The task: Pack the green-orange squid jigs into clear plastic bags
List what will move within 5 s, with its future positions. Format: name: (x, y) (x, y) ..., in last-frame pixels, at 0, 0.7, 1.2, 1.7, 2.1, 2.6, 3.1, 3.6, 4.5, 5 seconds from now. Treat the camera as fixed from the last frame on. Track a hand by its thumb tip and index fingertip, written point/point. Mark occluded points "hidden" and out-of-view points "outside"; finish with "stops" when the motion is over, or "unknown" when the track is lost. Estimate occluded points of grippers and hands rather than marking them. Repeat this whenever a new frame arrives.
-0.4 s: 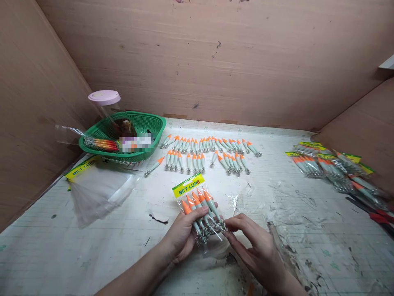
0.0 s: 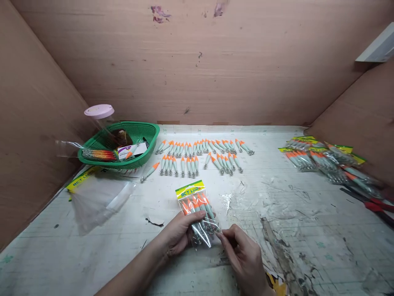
clear plastic bag with yellow header: (197, 214) (204, 223) (204, 215) (205, 220) (203, 225) (203, 227) (202, 227) (203, 228) (217, 213) (304, 157)
green-orange squid jig: (207, 208) (217, 219) (217, 218) (217, 217) (216, 223) (215, 226) (214, 228) (214, 228) (236, 214) hidden
left hand: (207, 212)/(210, 213) (204, 246)/(189, 214) (217, 236)/(224, 213) (184, 251)/(200, 244) (198, 277)/(205, 276) (196, 267)/(205, 259) (193, 272)/(200, 271) (192, 253)/(194, 260) unknown
right hand: (223, 237)/(223, 246) (225, 243)/(224, 246) (224, 240)/(220, 241) (233, 259)/(229, 262) (203, 269)/(207, 271) (302, 222)/(298, 217) (234, 275)/(223, 272) (228, 245)/(226, 256) (246, 218)/(242, 218) (291, 164)/(290, 160)

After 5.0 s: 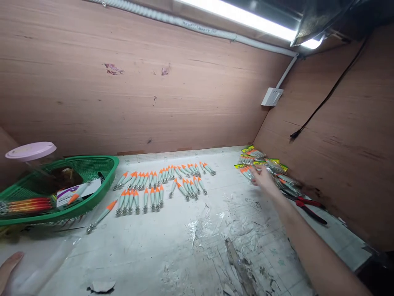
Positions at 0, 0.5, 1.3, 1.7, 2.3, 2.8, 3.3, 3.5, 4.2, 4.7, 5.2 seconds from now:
clear plastic bag with yellow header: hidden (13, 252) (138, 232) (137, 240) (155, 235) (150, 233) (149, 231) (145, 231) (147, 245) (145, 242) (145, 241)
green-orange squid jig: hidden (199, 186) (199, 187) (155, 275) (134, 249) (129, 241) (127, 241) (124, 245) (130, 245) stops
green-orange squid jig: hidden hidden hidden hidden hidden hidden hidden hidden (194, 189) (195, 203) (189, 238)
right hand: (238, 180)/(238, 177) (190, 247)/(188, 241) (198, 187)/(199, 187) (192, 288)/(179, 281) (167, 263)/(155, 261) (164, 262)/(151, 260) (162, 260)/(148, 263) (162, 260)/(147, 266) (197, 192)/(194, 191) (202, 214)/(202, 210) (207, 252)/(203, 242)

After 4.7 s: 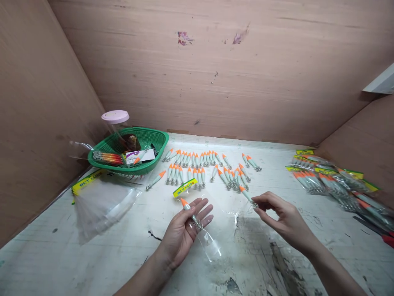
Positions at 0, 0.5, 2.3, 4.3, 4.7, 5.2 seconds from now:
green-orange squid jig: (190, 212) (190, 212) (190, 217) (189, 221) stops
green-orange squid jig: (247, 197) (249, 230) (196, 213) (194, 215) stops
green-orange squid jig: hidden hidden (231, 247) (199, 212) stops
green-orange squid jig: hidden hidden (247, 182) (231, 242) (212, 218) (207, 212)
left hand: (195, 208)/(199, 201) (195, 207)/(199, 201) (198, 209)/(201, 204) (202, 212)/(205, 208) (204, 214)/(207, 212) (207, 218)/(204, 204)
right hand: (258, 210)/(255, 206) (275, 254)/(268, 242) (255, 286)/(247, 281) (247, 269)/(233, 258) (235, 245)/(223, 237) (227, 244)/(218, 235)

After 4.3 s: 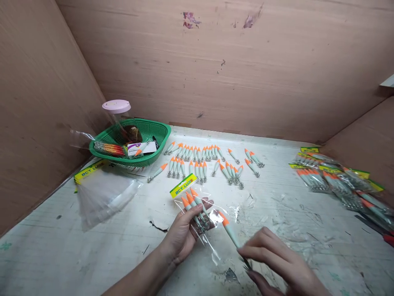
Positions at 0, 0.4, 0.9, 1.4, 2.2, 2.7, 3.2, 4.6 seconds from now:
clear plastic bag with yellow header: (196, 211) (198, 210) (199, 210) (199, 210) (199, 212) (197, 210) (199, 214) (203, 221)
green-orange squid jig: (190, 212) (191, 212) (192, 213) (189, 212) (190, 213) (188, 210) (190, 213) (196, 218)
green-orange squid jig: (195, 207) (196, 208) (197, 208) (194, 208) (195, 209) (192, 206) (195, 209) (200, 216)
green-orange squid jig: (200, 204) (201, 204) (201, 204) (199, 204) (199, 205) (197, 203) (199, 205) (204, 215)
green-orange squid jig: (232, 234) (213, 210) (208, 204) (204, 201) (204, 203) (202, 201) (203, 203) (208, 214)
green-orange squid jig: hidden hidden hidden (243, 181) (239, 187) (239, 191) hidden (213, 213)
left hand: (203, 204)/(206, 201) (205, 206)/(208, 204) (208, 210)/(205, 196) (201, 203)/(203, 198) (199, 201)/(205, 199) (198, 199)/(203, 197) (203, 203)/(205, 200) (211, 212)/(208, 212)
right hand: (247, 259)/(234, 249) (236, 237)/(224, 229) (228, 235)/(219, 227) (245, 185)/(245, 182) (249, 189)/(251, 190) (233, 195)/(231, 194) unknown

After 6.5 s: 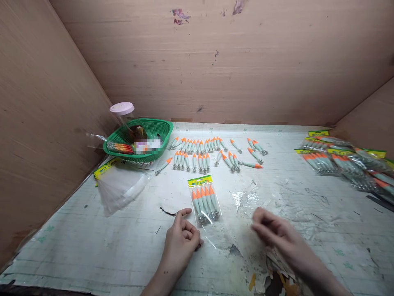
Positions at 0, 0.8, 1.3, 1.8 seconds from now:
clear plastic bag with yellow header: (205, 205) (205, 205) (205, 204) (209, 217)
green-orange squid jig: (197, 206) (197, 206) (197, 206) (201, 219)
green-orange squid jig: (201, 205) (201, 205) (201, 205) (205, 218)
green-orange squid jig: (206, 203) (206, 203) (205, 204) (210, 218)
green-orange squid jig: (210, 202) (210, 202) (210, 203) (215, 218)
green-orange squid jig: (214, 201) (214, 201) (214, 202) (219, 216)
left hand: (198, 230)/(190, 213) (193, 231)/(192, 215) (199, 235)/(205, 241) (199, 239)/(201, 248)

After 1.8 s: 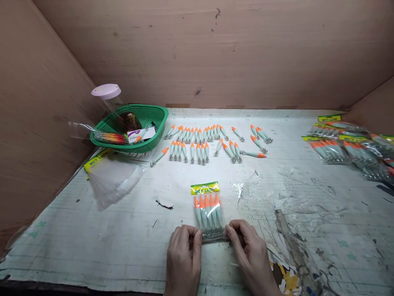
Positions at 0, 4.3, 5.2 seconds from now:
green-orange squid jig: (253, 154) (246, 154) (242, 161)
clear plastic bag with yellow header: hidden (80, 166) (195, 182)
green-orange squid jig: (238, 151) (238, 151) (265, 168)
left hand: (197, 234)/(199, 243) (116, 187)/(107, 182) (198, 184)/(199, 184)
right hand: (230, 229)/(230, 238) (243, 154)/(245, 150) (258, 177)/(257, 175)

